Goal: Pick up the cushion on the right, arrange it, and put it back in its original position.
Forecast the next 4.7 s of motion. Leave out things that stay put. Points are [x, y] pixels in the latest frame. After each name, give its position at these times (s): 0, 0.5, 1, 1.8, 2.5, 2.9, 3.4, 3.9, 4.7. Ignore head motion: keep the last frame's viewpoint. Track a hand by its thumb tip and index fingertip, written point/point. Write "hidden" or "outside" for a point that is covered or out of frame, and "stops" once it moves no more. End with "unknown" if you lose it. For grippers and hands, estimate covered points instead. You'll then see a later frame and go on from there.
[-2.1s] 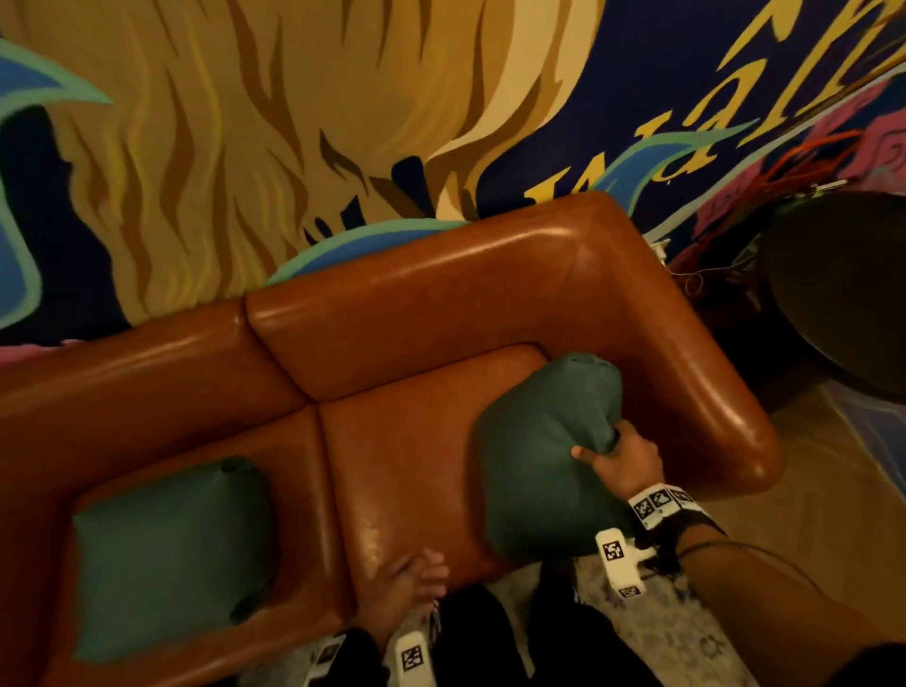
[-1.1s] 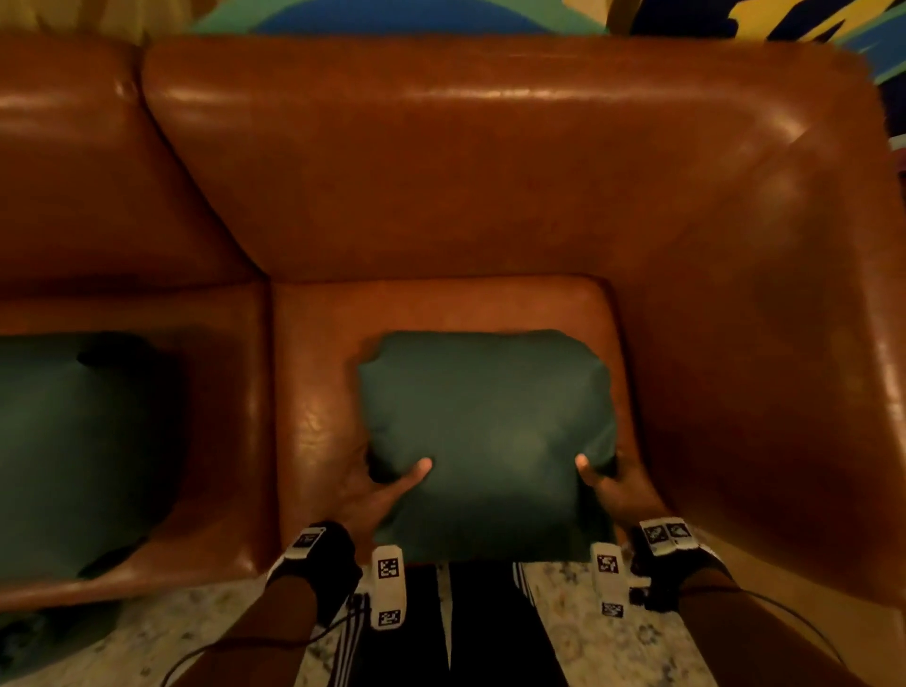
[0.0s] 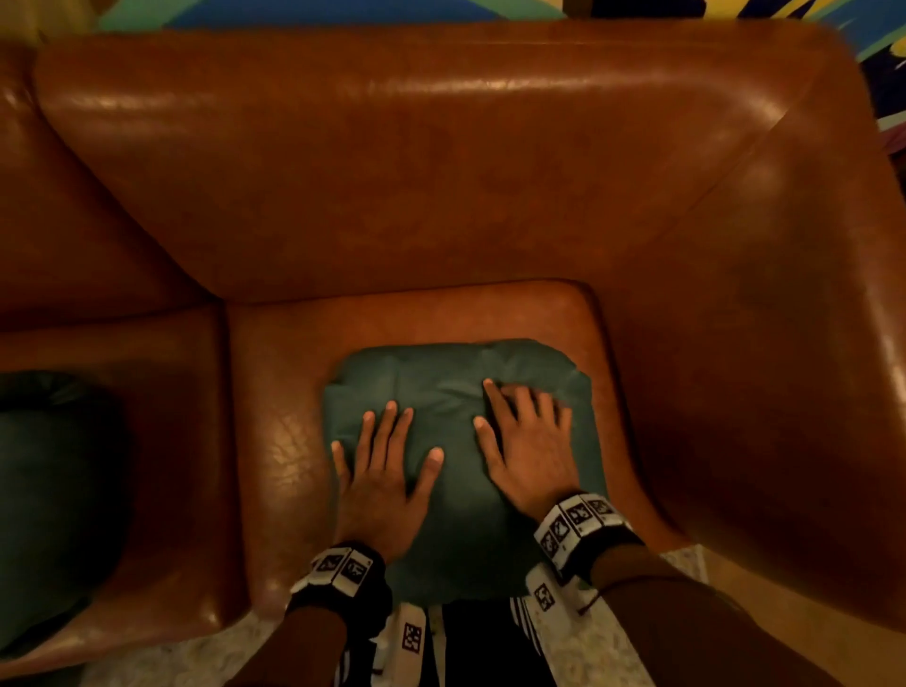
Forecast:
dark green square cushion: [462, 467] [462, 456] [441, 478] [446, 483] stops
left hand: [434, 454]/[405, 408] [445, 433]/[415, 387] [412, 413]/[338, 392] [414, 438]/[342, 399] stops
right hand: [481, 420]/[493, 381] [512, 365]/[538, 340] [472, 454]/[500, 401] [604, 406]/[634, 413] [589, 413]/[584, 419] [588, 420]/[582, 417] [586, 406]/[585, 402] [586, 405]/[588, 400] [638, 389]/[646, 396]

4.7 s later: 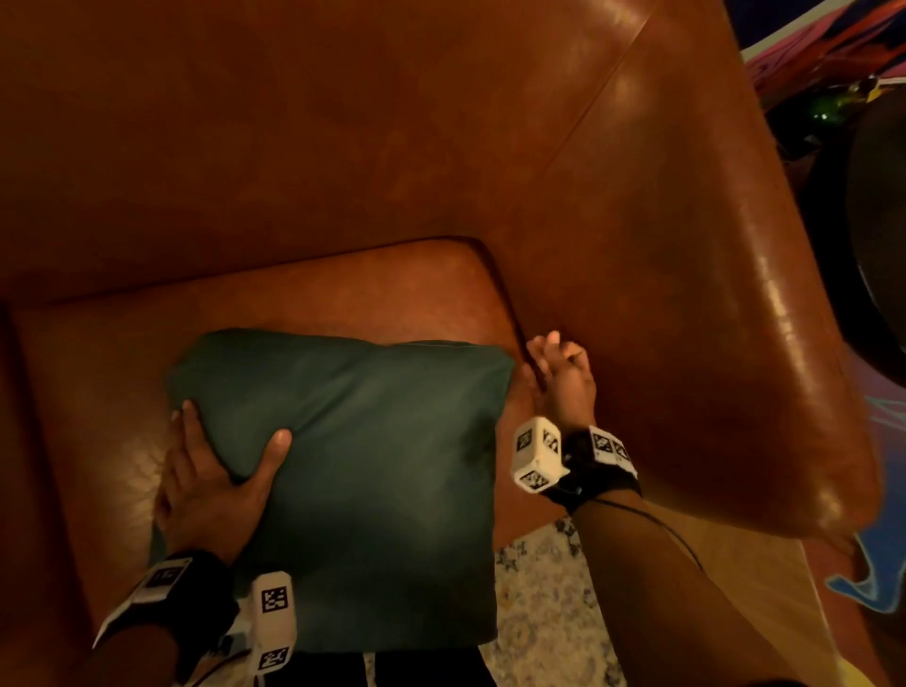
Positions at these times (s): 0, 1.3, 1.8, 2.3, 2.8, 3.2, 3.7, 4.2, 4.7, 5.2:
dark green square cushion: [334, 487] [334, 493] [325, 499] [330, 499] [330, 498] [332, 496] [330, 496] [331, 499] [350, 507] [328, 521]
left hand: [279, 437]/[186, 404] [275, 446]/[181, 412] [269, 455]/[175, 419] [268, 458]/[177, 422] [266, 454]/[177, 422] [262, 452]/[176, 421] [264, 452]/[178, 421] [271, 447]/[177, 412] [383, 429]/[335, 346] [294, 502]/[193, 501]
right hand: [539, 343]/[547, 349] [524, 371]/[515, 361] [496, 410]/[487, 396] [509, 365]/[501, 378] [503, 385]/[502, 369] [503, 377]/[514, 368] [506, 380]/[500, 354] [509, 375]/[501, 360] [504, 458]/[517, 459] [442, 487]/[462, 447]

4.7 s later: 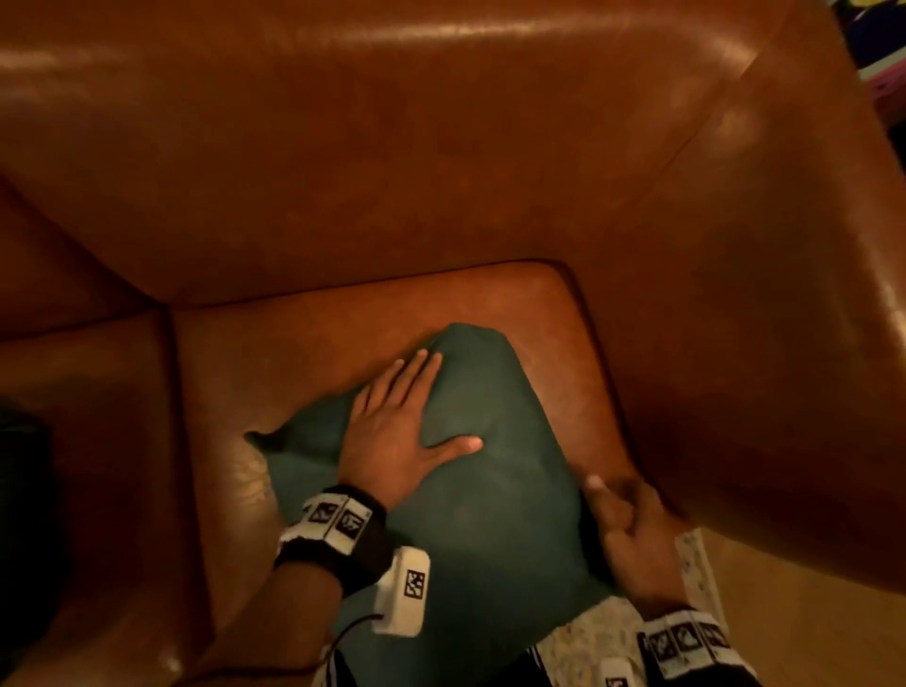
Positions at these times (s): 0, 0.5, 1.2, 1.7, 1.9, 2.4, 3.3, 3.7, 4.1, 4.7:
dark green square cushion: [442, 506] [425, 516] [412, 511] [412, 503] [413, 500] [413, 510] [408, 516] stops
left hand: [478, 435]/[435, 355] [402, 491]/[311, 484] [403, 454]/[316, 406] [430, 446]/[338, 403] [432, 440]/[343, 399] [414, 463]/[331, 414] [410, 465]/[327, 416] [411, 464]/[327, 416] [410, 467]/[326, 418] [405, 469]/[323, 420]
right hand: [591, 475]/[602, 479] [530, 497]/[547, 461] [459, 442]/[481, 391] [469, 429]/[485, 384] [475, 415]/[480, 382] [508, 407]/[488, 412] [557, 413]/[557, 408] [547, 409]/[564, 404] [551, 402]/[555, 424] [551, 392]/[549, 413]

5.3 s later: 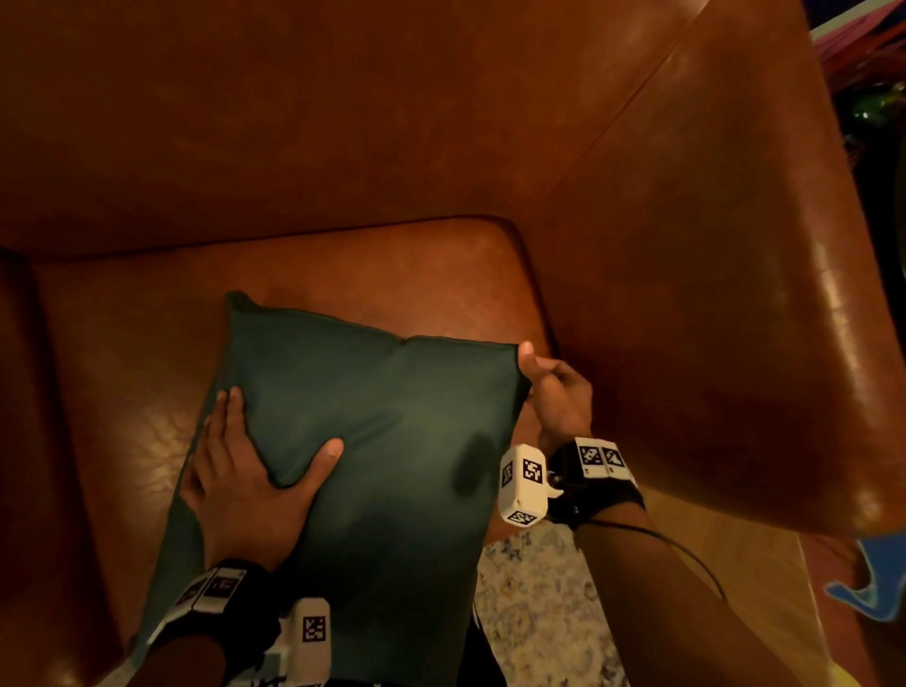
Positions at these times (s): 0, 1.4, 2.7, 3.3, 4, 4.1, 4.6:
dark green square cushion: [338, 496] [341, 489] [343, 495] [342, 493] [338, 489] [340, 487] [326, 482]
left hand: [333, 445]/[235, 392] [303, 441]/[222, 390] [301, 447]/[223, 394] [301, 450]/[222, 394] [309, 445]/[222, 389] [313, 442]/[222, 385] [411, 446]/[369, 335]
right hand: [524, 346]/[523, 367] [506, 358]/[492, 353] [565, 326]/[525, 333] [578, 287]/[534, 333] [544, 277]/[521, 321] [481, 318]/[482, 340] [517, 516]/[511, 518]

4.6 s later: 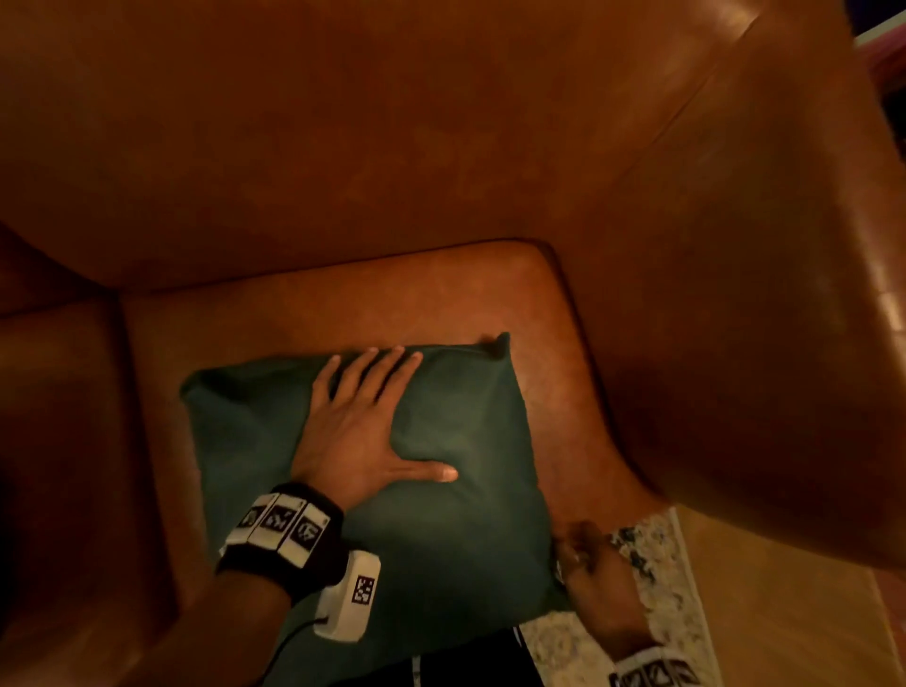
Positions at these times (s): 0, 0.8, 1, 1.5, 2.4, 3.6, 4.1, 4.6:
dark green square cushion: [375, 499] [364, 507] [361, 498] [367, 489] [368, 492] [347, 520] [337, 530] [317, 539]
left hand: [456, 468]/[414, 360] [355, 459]/[306, 414] [346, 455]/[299, 409] [351, 444]/[306, 401] [342, 451]/[299, 408] [380, 462]/[324, 387] [370, 444]/[315, 400] [313, 455]/[297, 407]
right hand: [559, 537]/[553, 540] [387, 446]/[401, 388] [374, 447]/[396, 385] [437, 354]/[473, 330] [491, 309]/[503, 319] [557, 493]/[535, 490] [456, 463]/[458, 465] [376, 499]/[398, 431]

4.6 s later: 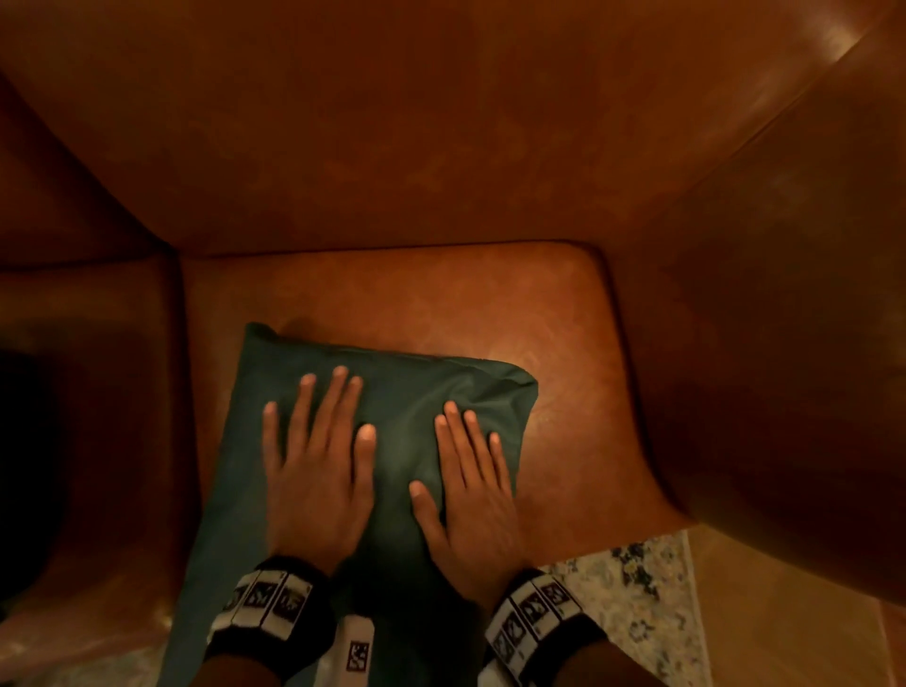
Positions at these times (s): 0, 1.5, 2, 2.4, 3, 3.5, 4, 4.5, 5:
left hand: [363, 431]/[349, 383] [352, 456]/[304, 415] [349, 458]/[302, 416] [348, 458]/[302, 417] [338, 463]/[294, 420] [340, 462]/[296, 420] [341, 462]/[296, 420] stops
right hand: [419, 481]/[445, 417] [506, 384]/[511, 379] [550, 377]/[533, 377] [523, 383]/[523, 372] [532, 380]/[536, 385] [530, 399]/[508, 365] [534, 400]/[497, 367] [534, 352]/[531, 342] [522, 394]/[538, 378]

